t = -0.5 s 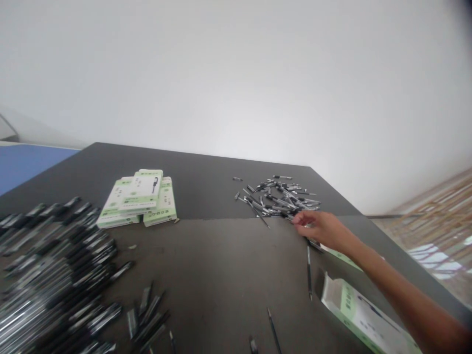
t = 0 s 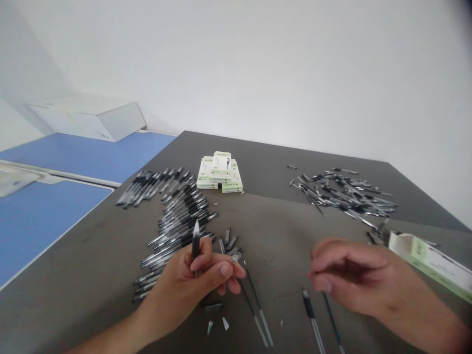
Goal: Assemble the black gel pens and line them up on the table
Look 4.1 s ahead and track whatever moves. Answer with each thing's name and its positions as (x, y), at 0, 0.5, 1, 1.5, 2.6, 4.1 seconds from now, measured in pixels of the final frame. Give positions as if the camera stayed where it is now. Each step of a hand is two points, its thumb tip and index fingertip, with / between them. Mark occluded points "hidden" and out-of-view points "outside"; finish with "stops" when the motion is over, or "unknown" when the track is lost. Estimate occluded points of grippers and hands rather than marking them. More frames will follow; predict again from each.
black gel pen: (195, 246) (212, 262) (222, 276) (222, 284) (229, 286) hidden
clear pen cap: (237, 258) (252, 293) (264, 308) (267, 317) (267, 317) hidden
black pen cap clip: hidden (267, 274) (274, 305) (277, 314) (274, 314) hidden
left hand: (242, 259)/(199, 271) (256, 301)/(210, 289) (265, 315)/(217, 303) (265, 325)/(216, 311) (268, 329)/(224, 320) unknown
right hand: (311, 284)/(315, 276) (271, 273)/(260, 257) (279, 297)/(285, 277) (268, 327)/(282, 294) (272, 321)/(273, 307) (274, 314)/(266, 323)

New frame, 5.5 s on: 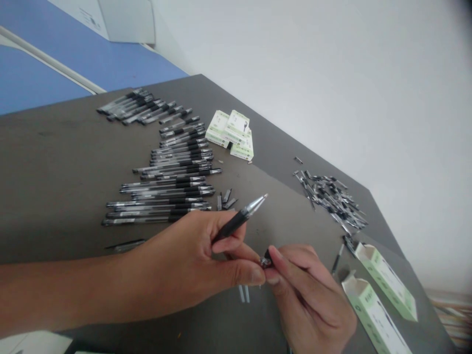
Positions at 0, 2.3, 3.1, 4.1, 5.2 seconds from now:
black gel pen: (233, 224) hidden (226, 227) (243, 277) (222, 249)
clear pen cap: (265, 262) (263, 270) (264, 280) hidden hidden
black pen cap clip: (268, 257) (273, 272) (270, 280) hidden (261, 293)
right hand: (270, 267)/(267, 254) (272, 279)/(267, 272) (272, 274)/(263, 285) (266, 282)/(267, 276) (248, 303)/(261, 297)

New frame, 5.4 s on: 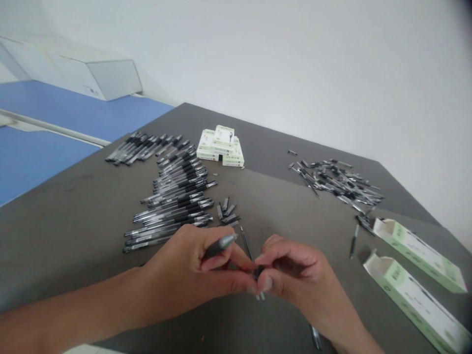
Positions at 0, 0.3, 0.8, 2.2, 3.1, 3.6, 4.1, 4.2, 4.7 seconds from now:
black gel pen: (215, 248) (212, 233) (229, 266) (247, 290) (255, 277) (252, 268) (253, 267) (253, 266) (184, 233)
clear pen cap: (257, 274) (255, 287) (302, 246) (289, 273) (279, 267) (271, 257) (268, 255) (268, 254) hidden
black pen cap clip: (260, 270) (257, 288) (296, 246) (296, 276) (283, 271) (276, 258) (272, 255) (271, 255) hidden
left hand: (262, 290)/(201, 272) (261, 316)/(205, 264) (239, 260)/(224, 298) (241, 297)/(211, 344) (259, 287)/(258, 296) (260, 278)/(249, 304) (255, 269)/(241, 299) (255, 271)/(241, 301) (194, 239)/(192, 247)
right hand: (255, 284)/(256, 267) (254, 299)/(246, 276) (302, 240)/(290, 244) (299, 267)/(295, 251) (298, 261)/(283, 254) (281, 257)/(277, 249) (278, 257)/(273, 246) (278, 256)/(272, 247) (330, 228)/(317, 193)

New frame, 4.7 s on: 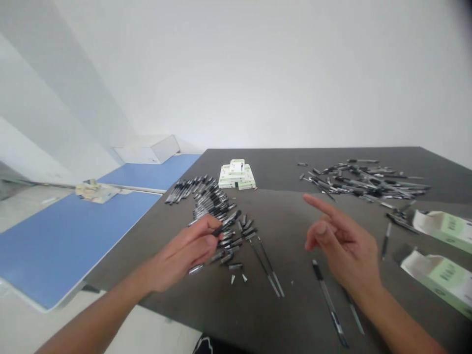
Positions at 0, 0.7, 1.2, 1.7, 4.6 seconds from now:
black gel pen: (212, 236) (192, 260) (193, 260) (204, 259) (191, 256)
black ink refill: (265, 269) (265, 269) (265, 269) (265, 269) (418, 298)
left hand: (216, 238)/(218, 246) (189, 264)/(194, 259) (196, 263)/(199, 263) (204, 261)/(207, 259) unknown
right hand: (309, 222)/(302, 198) (282, 232)/(276, 225) (275, 244)/(271, 238) (275, 248)/(270, 242) (411, 279)/(418, 301)

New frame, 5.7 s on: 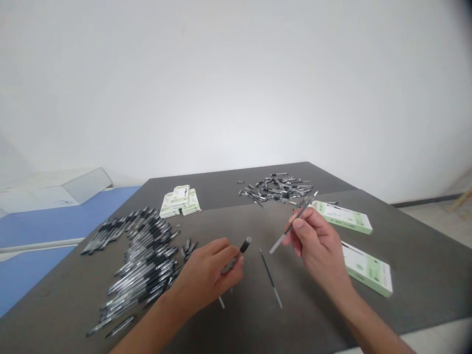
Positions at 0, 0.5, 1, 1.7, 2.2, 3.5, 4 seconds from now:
black ink refill: (293, 223) (276, 222) (280, 222) (266, 228) (227, 234) (140, 202) (118, 208)
clear pen barrel with black grip: (235, 260) (229, 256) (233, 257) (232, 255) (219, 245) (144, 215) (122, 220)
left hand: (238, 258)/(235, 270) (224, 258)/(230, 258) (226, 261)/(231, 258) (228, 261)/(232, 259) (222, 251)/(223, 250) (152, 225)/(158, 224) (128, 225)/(135, 222)
right hand: (293, 215)/(291, 226) (267, 224)/(266, 225) (274, 221)/(274, 225) (252, 230)/(256, 239) (259, 229)/(265, 234) (289, 206)/(291, 202) (201, 308)/(198, 301)

